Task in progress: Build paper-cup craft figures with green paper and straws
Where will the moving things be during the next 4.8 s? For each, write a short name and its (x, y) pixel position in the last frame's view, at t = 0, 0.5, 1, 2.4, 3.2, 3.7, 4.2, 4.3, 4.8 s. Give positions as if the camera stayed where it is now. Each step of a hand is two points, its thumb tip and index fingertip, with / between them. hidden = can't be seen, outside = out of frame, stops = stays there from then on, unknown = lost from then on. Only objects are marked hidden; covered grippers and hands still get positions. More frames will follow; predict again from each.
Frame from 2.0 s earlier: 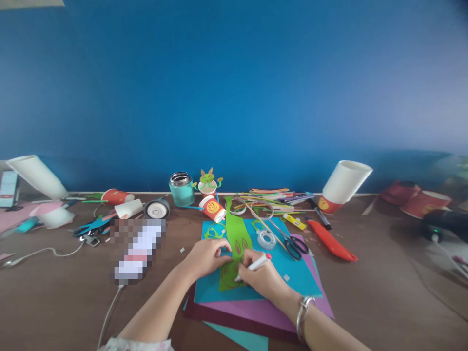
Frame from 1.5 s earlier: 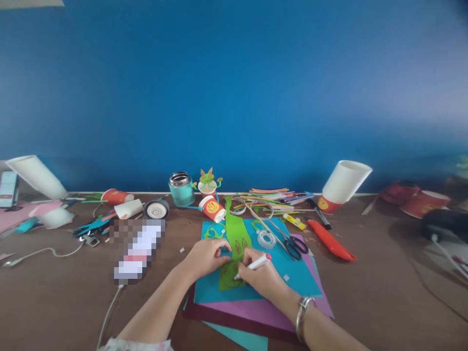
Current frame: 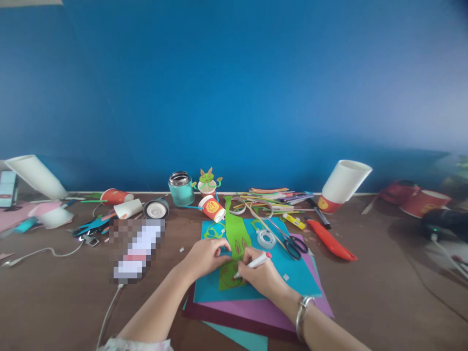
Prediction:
white and red marker: (253, 264) (252, 264) (256, 259) (254, 254) (255, 252) (254, 253) (255, 253) (256, 253) (258, 251)
right hand: (241, 264)/(248, 268) (240, 264)/(248, 270) (242, 257)/(249, 262) (240, 252)/(246, 259) (240, 250)/(247, 258) (241, 251)/(247, 260) (243, 252)/(249, 259) (243, 252)/(249, 259) (245, 245)/(251, 256)

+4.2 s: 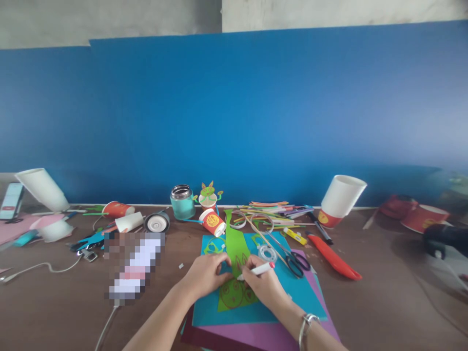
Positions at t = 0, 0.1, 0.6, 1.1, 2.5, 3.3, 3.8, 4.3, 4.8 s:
white and red marker: (256, 270) (257, 270) (260, 268) (249, 275) (246, 276) (249, 269) (263, 257) (253, 262) (250, 276)
left hand: (230, 277)/(230, 269) (230, 278)/(230, 269) (230, 277)/(229, 268) (228, 273)/(229, 269) (228, 273)/(229, 269) (229, 269)/(229, 267) (216, 255)/(224, 240) (225, 261)/(235, 245) (232, 284)/(244, 258)
right hand: (244, 269)/(250, 277) (244, 269)/(250, 277) (246, 262)/(252, 274) (235, 273)/(244, 280) (231, 276)/(239, 282) (233, 266)/(241, 274) (253, 252)/(255, 257) (245, 258)/(245, 265) (237, 276)/(235, 283)

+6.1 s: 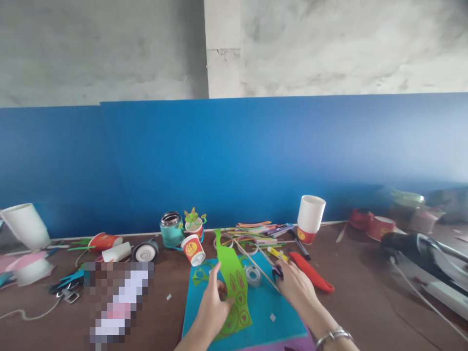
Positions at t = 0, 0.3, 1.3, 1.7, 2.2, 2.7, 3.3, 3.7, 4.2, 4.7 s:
green paper sheet with drawings: (233, 285) (217, 248) (200, 254) (204, 254) (204, 255) (203, 254) (204, 254) (205, 255) (210, 255) (213, 257)
black-handled scissors: (276, 270) (266, 261) (248, 284) (246, 290) (244, 289) (244, 290) (245, 291) (246, 292) (250, 293) (252, 296)
left hand: (231, 298)/(219, 265) (229, 264)/(230, 269) (223, 269)/(218, 274) (228, 273)/(228, 276) (227, 272)/(228, 276) (227, 272)/(228, 277) (229, 273)/(230, 276) (230, 274)/(231, 278) (232, 279)/(234, 278) (231, 284)/(232, 276)
right hand: (284, 278)/(276, 268) (263, 260)/(261, 250) (240, 300)/(242, 295) (239, 302)/(240, 299) (237, 301)/(240, 300) (237, 305)/(240, 304) (236, 307)/(240, 305) (238, 305)/(243, 306) (246, 312)/(250, 310) (250, 315)/(252, 315)

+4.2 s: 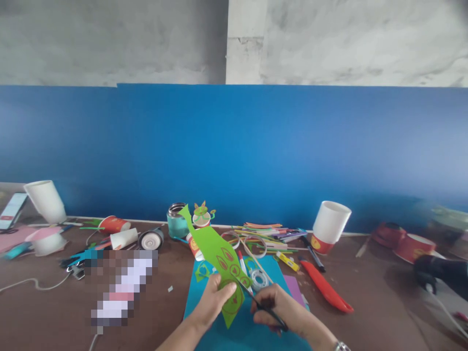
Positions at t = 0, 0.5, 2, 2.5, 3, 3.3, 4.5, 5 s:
green paper sheet with drawings: (218, 256) (221, 259) (245, 269) (243, 264) stops
black-handled scissors: (256, 300) (258, 304) (256, 286) (250, 287) stops
left hand: (238, 283)/(239, 281) (236, 288)/(237, 279) (243, 278)/(237, 288) (234, 273)/(235, 268) (240, 276)/(241, 280) (240, 276)/(242, 274) (238, 273)/(241, 268) (236, 269)/(239, 268)
right hand: (250, 320)/(253, 318) (254, 324)/(256, 324) (243, 295)/(247, 287) (241, 290)/(239, 293) (240, 290)/(239, 294) (241, 290)/(240, 295) (242, 289)/(243, 299) (239, 292)/(240, 299)

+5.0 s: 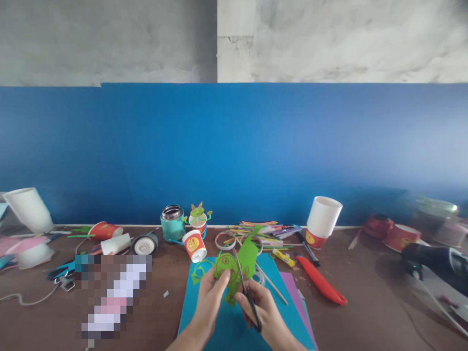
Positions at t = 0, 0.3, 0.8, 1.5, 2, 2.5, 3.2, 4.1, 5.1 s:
left hand: (231, 269)/(235, 268) (234, 272)/(236, 272) (232, 272)/(236, 268) (231, 271)/(235, 267) (228, 267)/(229, 275) (231, 270)/(235, 272) (229, 268)/(227, 273) (232, 271)/(233, 276) (230, 270)/(229, 277)
right hand: (235, 292)/(237, 299) (236, 293)/(237, 299) (236, 292)/(241, 299) (234, 296)/(244, 300) (233, 298)/(243, 302) (234, 296)/(243, 302) (234, 301)/(245, 305) stops

